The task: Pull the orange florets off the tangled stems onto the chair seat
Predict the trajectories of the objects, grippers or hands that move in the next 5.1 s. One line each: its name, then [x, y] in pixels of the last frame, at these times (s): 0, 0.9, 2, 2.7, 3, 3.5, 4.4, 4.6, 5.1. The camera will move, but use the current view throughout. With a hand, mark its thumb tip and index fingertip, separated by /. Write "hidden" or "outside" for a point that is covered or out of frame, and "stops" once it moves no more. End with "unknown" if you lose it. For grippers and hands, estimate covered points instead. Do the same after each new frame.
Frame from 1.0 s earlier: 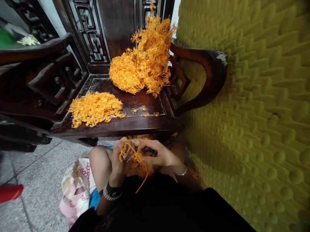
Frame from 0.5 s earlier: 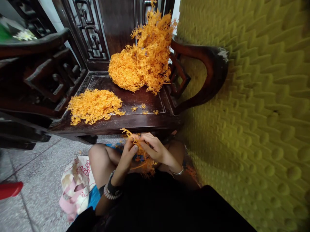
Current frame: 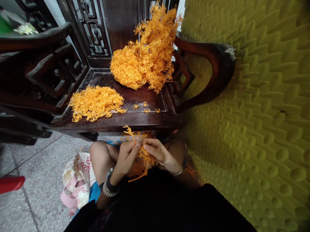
orange branched stem with florets: [142, 153] [145, 161] [146, 171] [144, 150] [140, 143] [152, 160] [139, 151] [138, 153] [143, 148]
left hand: [140, 142]/[136, 155] [144, 147]/[142, 159] [144, 153]/[143, 161] [138, 135]/[138, 145] [139, 134]/[138, 146] [139, 140]/[133, 154] [134, 139]/[132, 153] [133, 138]/[135, 149] [137, 138]/[136, 150]
right hand: [143, 145]/[148, 153] [150, 150]/[149, 158] [145, 151]/[151, 159] [155, 112]/[153, 110] [145, 132]/[144, 134] [155, 141]/[156, 151] [158, 111]/[154, 108] [155, 112]/[153, 112] [146, 119]/[146, 127]

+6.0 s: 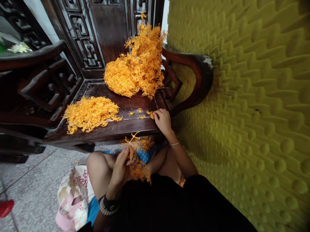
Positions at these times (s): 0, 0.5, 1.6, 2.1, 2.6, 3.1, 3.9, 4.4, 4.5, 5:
orange branched stem with florets: [137, 164] [128, 155] [147, 155] [159, 159] [179, 149] [165, 141] [193, 162] [173, 148] [171, 144] [156, 147]
small orange floret: hidden hidden hidden hidden hidden hidden [123, 165] [134, 113] [133, 113] [133, 117]
left hand: [129, 147]/[131, 160] [126, 142]/[132, 143] [118, 144]/[118, 148] [111, 155]/[114, 158] [127, 155]/[130, 159] [142, 151]/[147, 165] [119, 156]/[121, 164] [138, 117]/[135, 112] [140, 118]/[135, 108] [164, 146]/[162, 143]
right hand: [154, 112]/[153, 115] [132, 159]/[129, 155] [172, 137]/[165, 149] [215, 147]/[196, 160] [249, 137]/[215, 149] [198, 109]/[183, 124] [288, 137]/[248, 148] [204, 123]/[191, 136] [196, 123]/[185, 137] [163, 130]/[150, 134]

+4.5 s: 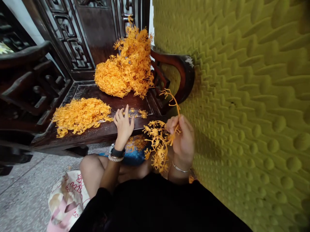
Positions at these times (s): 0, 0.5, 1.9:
orange branched stem with florets: [161, 137] [147, 141] [142, 170]
left hand: [133, 116]/[128, 107] [154, 139]/[153, 137] [121, 156]/[110, 175]
right hand: [181, 115]/[173, 129] [152, 124]/[141, 129] [153, 145]/[159, 159]

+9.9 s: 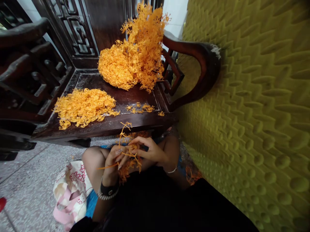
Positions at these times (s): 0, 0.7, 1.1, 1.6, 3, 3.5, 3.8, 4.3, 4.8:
orange branched stem with florets: [127, 156] [137, 147] [125, 163] [121, 155] [130, 168] [124, 166] [123, 170] [118, 165] [121, 157]
left hand: [121, 147]/[117, 161] [130, 150]/[127, 172] [114, 159]/[112, 178] [108, 144]/[105, 161] [109, 148]/[111, 162] [103, 153]/[104, 168] [84, 174]/[92, 182] [95, 149]/[102, 163] [90, 147]/[97, 139]
right hand: [132, 151]/[129, 146] [158, 114]/[158, 124] [154, 102]/[153, 106] [144, 116]/[140, 119] [143, 155]/[143, 155] [144, 150]/[144, 144] [173, 133]/[173, 124] [153, 107]/[152, 102] [153, 107]/[152, 102]

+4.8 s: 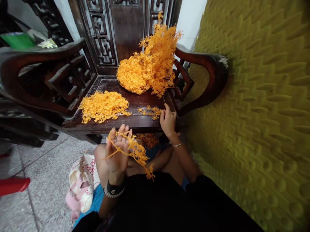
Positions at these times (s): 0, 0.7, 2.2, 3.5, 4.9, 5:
orange branched stem with florets: [132, 150] [138, 150] [131, 160] hidden [126, 175] [123, 180]
left hand: [108, 136]/[114, 131] [125, 140]/[133, 135] [104, 165]/[105, 167] unknown
right hand: [162, 111]/[162, 107] [141, 149]/[140, 142] [162, 114]/[160, 109] [177, 112]/[174, 121] [164, 114]/[158, 117] [142, 139]/[137, 138]

